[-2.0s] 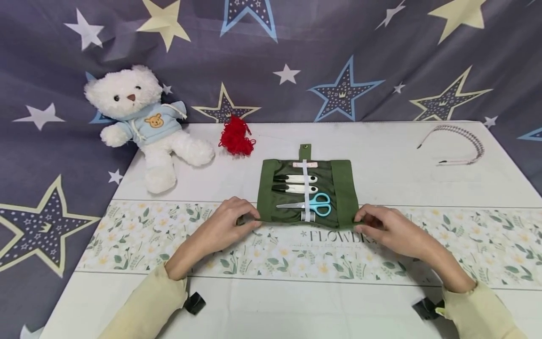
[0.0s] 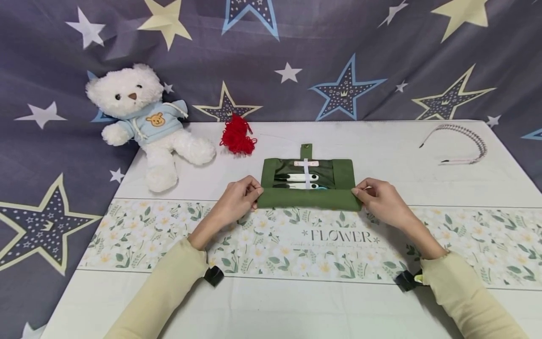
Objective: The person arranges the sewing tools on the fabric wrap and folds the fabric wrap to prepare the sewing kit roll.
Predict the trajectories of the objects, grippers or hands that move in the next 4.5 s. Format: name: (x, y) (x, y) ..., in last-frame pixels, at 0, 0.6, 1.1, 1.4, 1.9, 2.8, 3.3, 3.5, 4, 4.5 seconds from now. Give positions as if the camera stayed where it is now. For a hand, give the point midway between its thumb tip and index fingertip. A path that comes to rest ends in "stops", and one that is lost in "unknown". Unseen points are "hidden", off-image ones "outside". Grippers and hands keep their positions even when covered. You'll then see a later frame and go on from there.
left hand: (258, 191) (258, 189) (259, 196) (261, 201) (260, 199) (259, 184) (260, 175) stops
right hand: (348, 192) (346, 192) (347, 190) (344, 193) (343, 202) (347, 186) (344, 178) (345, 177) (344, 174) (342, 172)

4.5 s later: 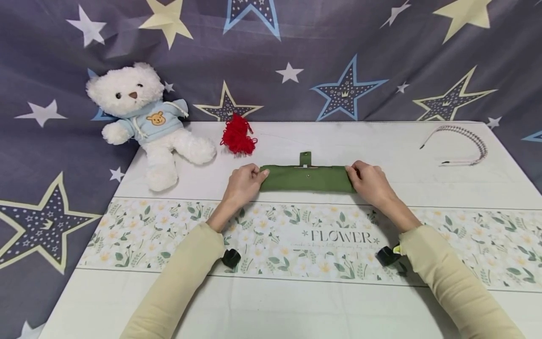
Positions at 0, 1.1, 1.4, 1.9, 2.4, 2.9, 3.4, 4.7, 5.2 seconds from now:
right hand: (343, 172) (318, 154) (303, 151) (302, 150) (302, 154) (302, 161) (302, 170) (301, 180) (302, 188)

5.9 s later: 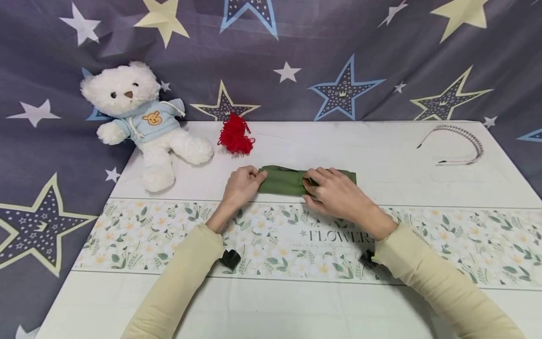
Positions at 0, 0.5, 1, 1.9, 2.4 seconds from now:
left hand: (259, 177) (259, 177) (257, 175) (251, 172) (253, 168)
right hand: (299, 191) (300, 190) (307, 182) (345, 175) (348, 170)

